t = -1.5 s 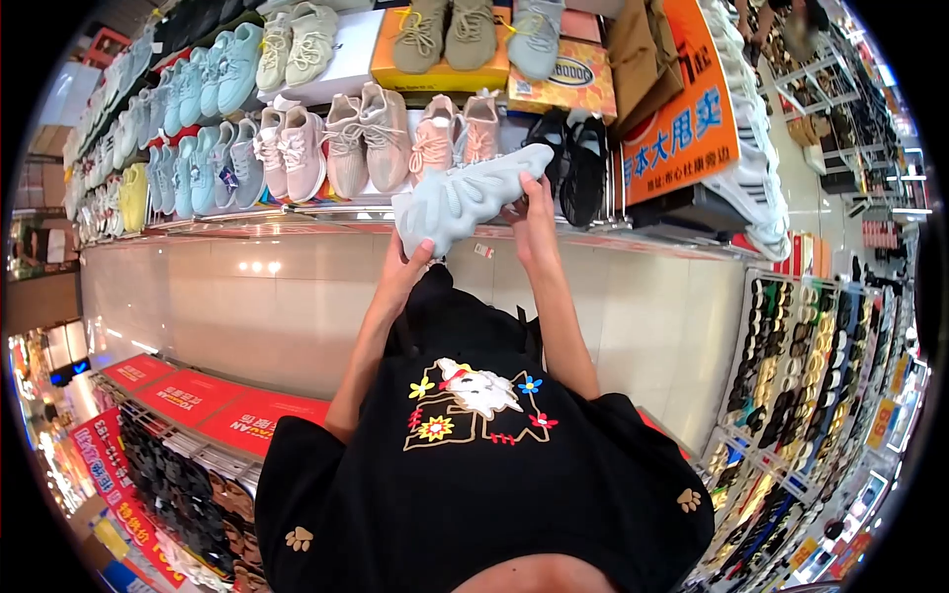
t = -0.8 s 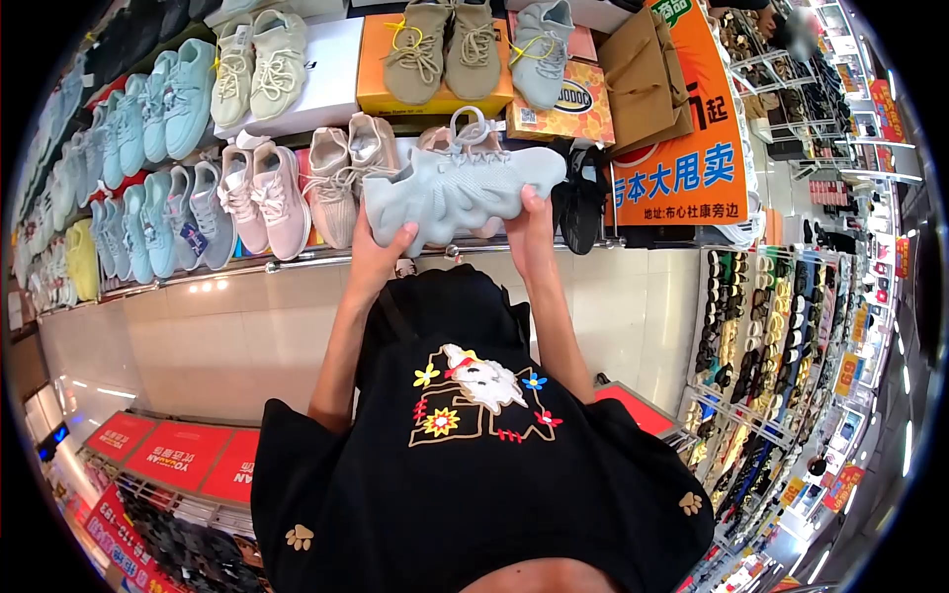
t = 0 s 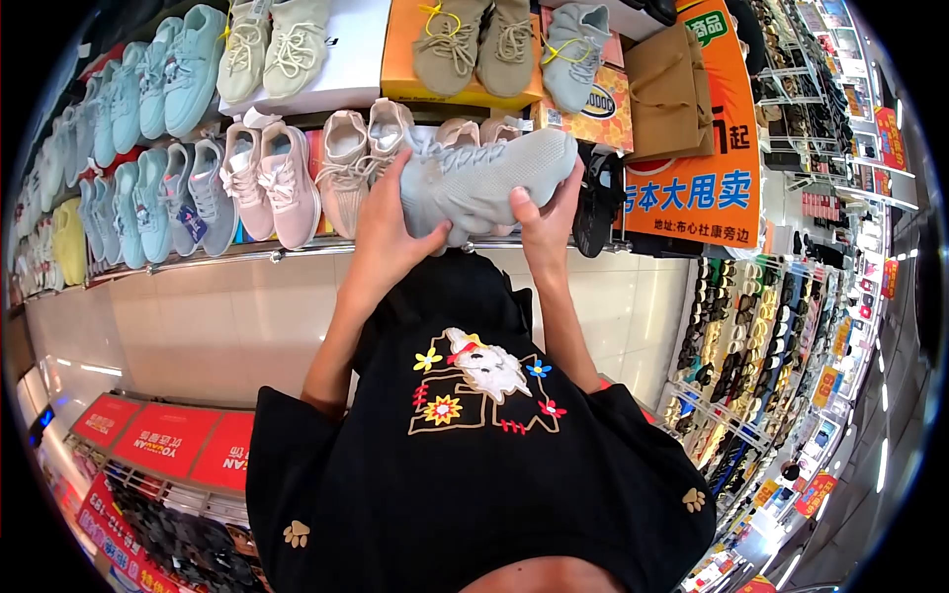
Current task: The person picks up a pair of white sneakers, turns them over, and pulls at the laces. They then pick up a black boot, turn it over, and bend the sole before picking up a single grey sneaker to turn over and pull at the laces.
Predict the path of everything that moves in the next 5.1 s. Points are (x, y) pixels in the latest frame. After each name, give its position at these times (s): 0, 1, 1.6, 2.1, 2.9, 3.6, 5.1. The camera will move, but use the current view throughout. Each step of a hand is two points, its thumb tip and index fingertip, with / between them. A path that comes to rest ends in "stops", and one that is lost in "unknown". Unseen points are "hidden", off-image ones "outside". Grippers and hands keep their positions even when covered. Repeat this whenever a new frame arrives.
light grey knit sneaker: (480, 184) (496, 213) (466, 244) (445, 262) (480, 228) (433, 224) (388, 215)
left hand: (442, 219)/(405, 153) (452, 252)/(426, 197) (355, 238)/(367, 206) (435, 286)/(444, 229) (481, 277)/(462, 178) (360, 205)/(421, 142) (285, 188)/(363, 115)
right hand: (513, 188)/(561, 140) (511, 240)/(567, 154) (467, 288)/(510, 188) (441, 302)/(456, 209) (461, 277)/(523, 174) (519, 203)/(511, 127) (466, 275)/(455, 190)

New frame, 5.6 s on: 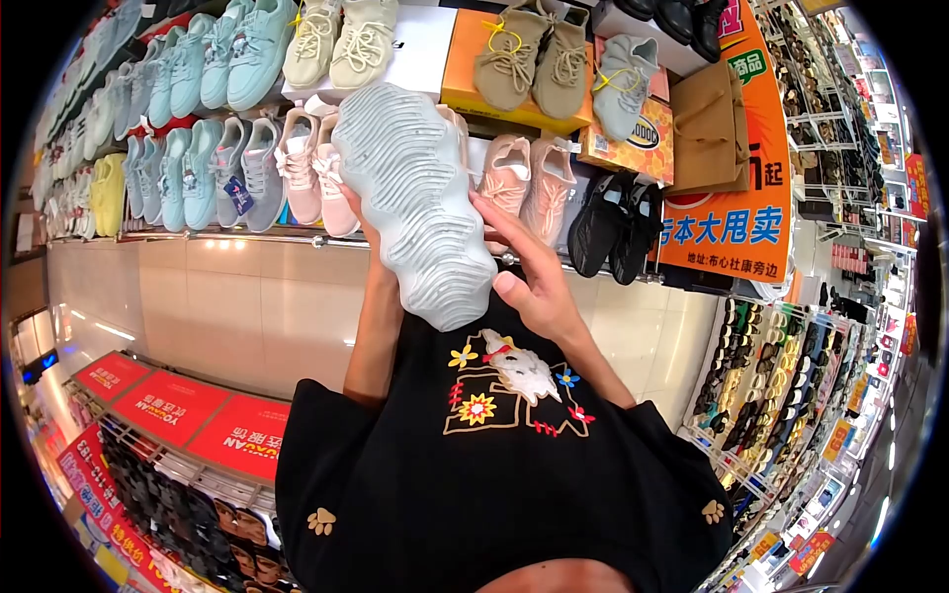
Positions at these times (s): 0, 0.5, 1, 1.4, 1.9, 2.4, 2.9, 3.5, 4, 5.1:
light grey knit sneaker: (417, 205) (449, 187) (486, 180) (489, 189) (482, 194) (487, 195) (482, 221) (478, 210) (474, 201) (418, 227)
left hand: (322, 183)/(392, 114) (368, 165)/(424, 133) (417, 177)/(421, 156) (403, 208)/(428, 164) (378, 235)/(420, 185) (392, 249)/(418, 174) (384, 277)/(394, 192) (376, 247)/(402, 166) (347, 207)/(396, 130) (294, 225)/(344, 151)
right hand: (496, 284)/(481, 202) (489, 295)/(512, 187) (583, 232)/(561, 191) (610, 249)/(581, 193) (608, 265)/(590, 200) (613, 275)/(596, 200) (598, 309)/(597, 216) (576, 292)/(580, 213) (530, 305)/(569, 223) (474, 328)/(529, 247)

